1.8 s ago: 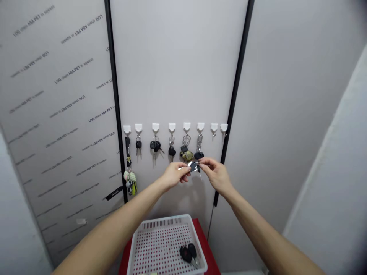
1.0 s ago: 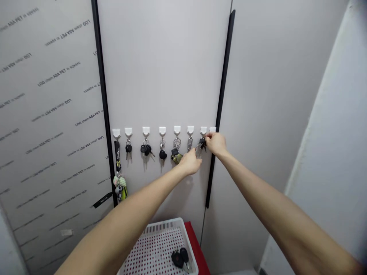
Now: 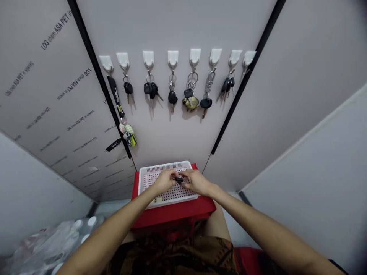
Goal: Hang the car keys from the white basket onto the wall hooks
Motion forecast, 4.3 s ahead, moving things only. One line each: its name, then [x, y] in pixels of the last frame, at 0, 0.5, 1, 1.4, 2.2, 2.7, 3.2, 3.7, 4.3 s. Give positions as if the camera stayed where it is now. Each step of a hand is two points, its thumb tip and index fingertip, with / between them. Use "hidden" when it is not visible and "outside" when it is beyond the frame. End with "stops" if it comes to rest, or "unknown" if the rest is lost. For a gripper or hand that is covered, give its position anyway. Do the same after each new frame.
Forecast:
key bunch with olive-gold charm: [190, 99] [190, 99] [190, 99] [190, 99] [190, 99] [190, 99] [190, 99] [203, 92] [214, 104]
black keys with long silver clasp: [206, 101] [206, 101] [206, 101] [206, 101] [206, 101] [206, 101] [206, 101] [206, 101] [206, 92]
large black car key fob bunch: [179, 180] [186, 170] [246, 94] [258, 70] [245, 73] [245, 73] [243, 78] [249, 73] [258, 78]
left hand: [173, 182]/[177, 180] [181, 168]/[187, 168] [238, 115]/[236, 99] [252, 102]/[254, 84] [162, 132]/[144, 105] [156, 116]/[134, 81] [177, 116]/[174, 106] [207, 87]/[203, 88] [214, 86]/[215, 90]
right hand: [185, 185]/[179, 176] [189, 164]/[189, 168] [240, 87]/[238, 92] [257, 62]/[254, 71] [178, 141]/[176, 117] [168, 114]/[178, 80] [235, 88]/[246, 82] [237, 81]/[249, 70] [229, 78]/[236, 72]

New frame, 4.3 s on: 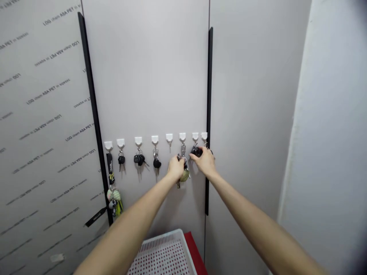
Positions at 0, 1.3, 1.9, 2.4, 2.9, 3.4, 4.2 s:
black lanyard keychain with green charms: [113, 189] [113, 189] [113, 189] [112, 198] [101, 176] [128, 255] outside
small black-headed keys: [122, 160] [122, 160] [121, 159] [120, 159] [113, 151] hidden hidden
bunch of several black-headed keys: [139, 160] [139, 159] [137, 142] [106, 172] [86, 139] [117, 214] hidden
black key with small metal clip: [157, 162] [157, 160] [148, 151] [121, 171] [124, 162] [152, 234] hidden
key bunch with olive-gold charm: [183, 173] outside outside outside outside outside hidden
large black car key fob bunch: [209, 153] [170, 269] [170, 269] [170, 269] [170, 269] [170, 269] hidden
left hand: [184, 157]/[185, 159] [139, 168]/[132, 159] [135, 142]/[135, 141] [108, 170]/[108, 168] [89, 139]/[93, 145] [120, 217]/[122, 214] outside/[157, 266]
right hand: [193, 151]/[197, 146] [151, 166]/[154, 159] [143, 141]/[143, 144] [113, 163]/[116, 167] [111, 156]/[114, 160] [149, 242]/[152, 247] [165, 265]/[165, 257]

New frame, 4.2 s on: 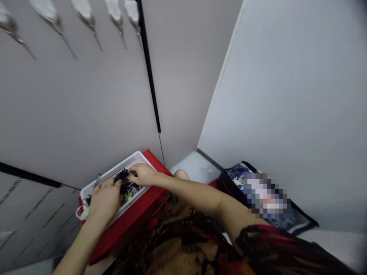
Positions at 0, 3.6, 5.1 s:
left hand: [121, 192]/[122, 183] [127, 168]/[142, 186] [115, 176]/[131, 189]
right hand: [128, 179]/[128, 174] [140, 159]/[146, 177] [136, 160]/[140, 179]

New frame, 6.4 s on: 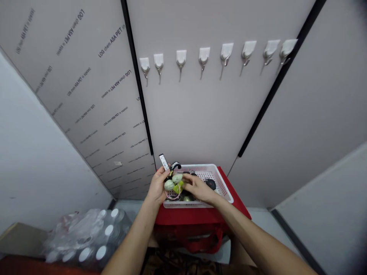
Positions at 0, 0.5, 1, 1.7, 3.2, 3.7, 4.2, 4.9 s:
black lanyard keychain with green charms: [174, 181] [184, 185] [191, 181] [188, 167] [151, 120] [146, 118] [149, 118] [149, 118]
left hand: [172, 171]/[171, 166] [179, 170]/[179, 166] [189, 173]/[188, 165] [172, 162]/[171, 160] [141, 75]/[144, 72] [142, 75]/[146, 73] [187, 181]/[189, 174] [189, 179]/[191, 170]
right hand: [180, 187]/[173, 175] [185, 168]/[187, 167] [190, 150]/[194, 150] [201, 139]/[206, 140] [144, 91]/[148, 96] [150, 103]/[152, 108] [196, 178]/[192, 171] [197, 170]/[195, 171]

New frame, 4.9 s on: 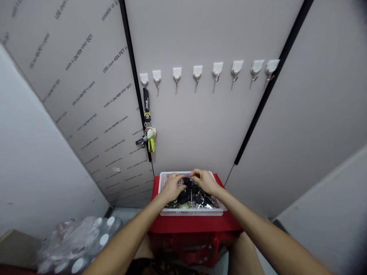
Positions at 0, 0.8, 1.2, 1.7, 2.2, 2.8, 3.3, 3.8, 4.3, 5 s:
key bunch with olive-gold charm: [183, 205] [183, 205] [183, 205] [183, 205] [183, 205] [183, 205] [184, 199] [184, 193] [192, 184] [184, 164]
black keys with long silver clasp: hidden [178, 163] [181, 157] [161, 97] [162, 110] [159, 111] stops
left hand: [185, 187]/[187, 178] [174, 162]/[179, 163] [179, 152]/[181, 148] [155, 91]/[160, 96] [162, 115]/[159, 107] [178, 195]/[179, 188] [171, 183]/[176, 182] [176, 190]/[183, 183] [179, 169]/[180, 165] [172, 151]/[173, 145]
right hand: [192, 177]/[190, 179] [183, 168]/[181, 165] [179, 148]/[181, 153] [154, 84]/[156, 78] [165, 109]/[165, 102] [187, 195]/[184, 187] [180, 207]/[182, 195] [184, 186]/[187, 187] [185, 169]/[184, 171] [183, 155]/[183, 157]

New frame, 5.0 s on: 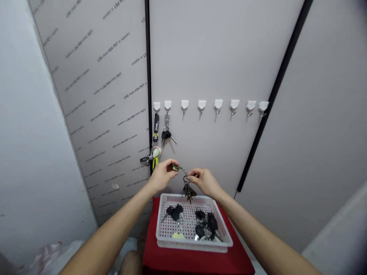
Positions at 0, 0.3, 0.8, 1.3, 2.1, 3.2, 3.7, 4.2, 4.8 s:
bunch of several black-headed keys: [174, 212] [174, 212] [174, 212] [174, 212] [174, 212] [174, 212] [174, 212] [177, 211] [195, 199]
black key with small metal clip: hidden hidden hidden hidden [188, 210] [203, 143] [200, 129] stops
key bunch with olive-gold charm: [188, 187] [186, 155] [183, 132] stops
left hand: [177, 173]/[179, 167] [172, 153]/[174, 146] [182, 137]/[184, 126] [197, 224]/[198, 216] [189, 208]/[192, 205] [203, 143]/[204, 140] [195, 143]/[192, 134] [173, 211]/[177, 207] [195, 190]/[196, 193]
right hand: [187, 178]/[187, 179] [189, 140]/[189, 141] [185, 117]/[184, 115] [204, 218]/[199, 212] [197, 212]/[191, 210] [207, 130]/[207, 132] [207, 122]/[205, 122] [196, 209]/[192, 209] [197, 193]/[196, 198]

